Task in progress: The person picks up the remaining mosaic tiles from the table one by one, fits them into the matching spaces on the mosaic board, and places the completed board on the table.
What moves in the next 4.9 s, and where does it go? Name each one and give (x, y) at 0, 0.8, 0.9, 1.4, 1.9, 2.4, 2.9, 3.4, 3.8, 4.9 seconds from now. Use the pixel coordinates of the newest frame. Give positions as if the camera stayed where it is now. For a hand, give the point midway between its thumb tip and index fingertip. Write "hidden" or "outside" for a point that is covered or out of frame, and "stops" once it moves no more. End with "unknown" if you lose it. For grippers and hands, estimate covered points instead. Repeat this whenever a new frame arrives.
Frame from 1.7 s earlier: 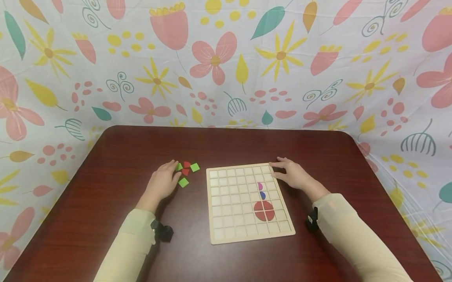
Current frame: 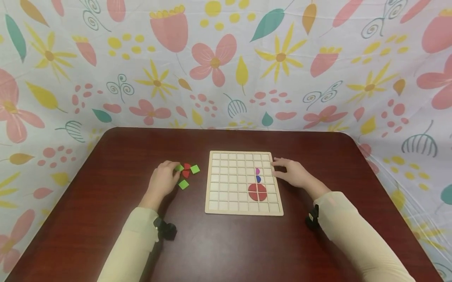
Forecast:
green square tile: (180, 168) (192, 164) (195, 164) (206, 164) (216, 164) (222, 164) (227, 164) (232, 163) (236, 163) (241, 163)
left hand: (187, 168) (199, 164) (201, 165) (212, 165) (223, 165) (228, 165) (234, 164) (240, 164) (243, 164) (248, 163)

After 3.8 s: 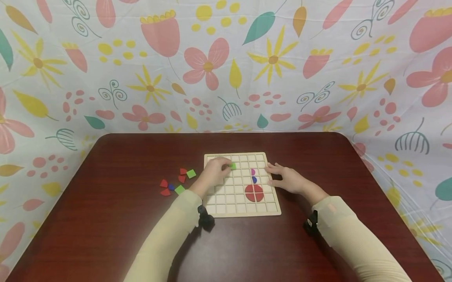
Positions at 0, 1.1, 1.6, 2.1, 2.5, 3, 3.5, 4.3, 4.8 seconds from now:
left hand: (239, 166) (244, 166) (243, 165) (241, 166) (234, 166) (228, 165) (218, 164) (205, 164) (196, 165)

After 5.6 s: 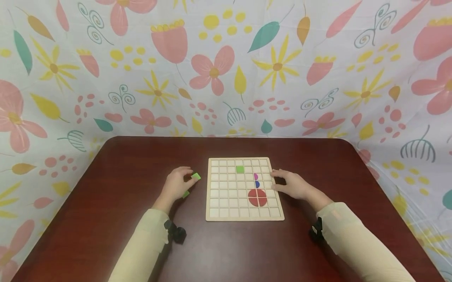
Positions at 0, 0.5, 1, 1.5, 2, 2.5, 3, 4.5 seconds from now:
green square tile: (196, 177) (196, 177) (197, 175) (201, 171) (208, 170) (216, 169) (222, 169) (240, 168)
left hand: (203, 175) (203, 178) (205, 176) (209, 173) (215, 170) (223, 170) (229, 169) (247, 168)

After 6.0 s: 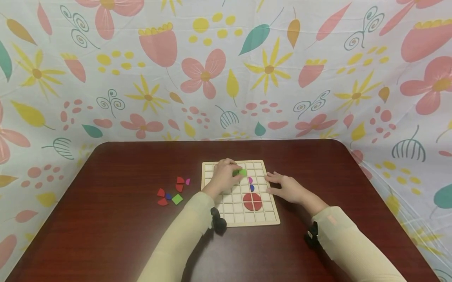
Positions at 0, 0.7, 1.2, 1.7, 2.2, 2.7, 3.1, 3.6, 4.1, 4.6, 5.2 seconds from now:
left hand: (251, 172) (250, 171) (248, 171) (243, 173) (234, 174) (221, 173) (216, 172) (210, 170) (203, 169) (195, 173) (191, 184)

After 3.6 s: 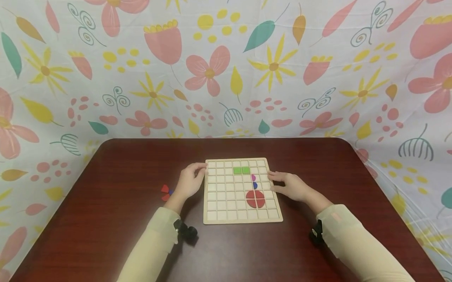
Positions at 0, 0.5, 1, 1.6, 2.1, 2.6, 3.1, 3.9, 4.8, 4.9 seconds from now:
green square tile: (181, 196) (181, 196) (181, 196) (181, 196) (181, 196) (180, 194) (180, 192) (179, 187) (186, 181) (188, 181)
left hand: (213, 167) (207, 166) (199, 170) (195, 181) (191, 190) (189, 196) (188, 194) (187, 189) (195, 182) (196, 182)

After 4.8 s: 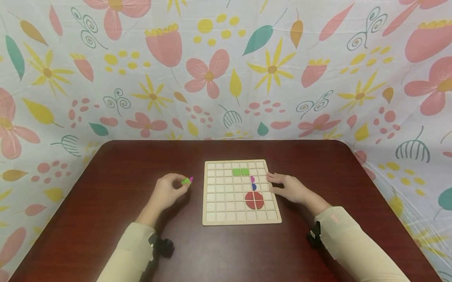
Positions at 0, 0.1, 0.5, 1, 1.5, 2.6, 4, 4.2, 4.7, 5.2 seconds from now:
green square tile: (186, 182) (187, 182) (191, 179) (198, 174) (204, 171) (225, 169) (244, 171) (247, 172) (251, 172) (254, 172)
left hand: (195, 183) (196, 183) (200, 179) (206, 174) (214, 171) (235, 170) (254, 172) (257, 172) (260, 172) (263, 173)

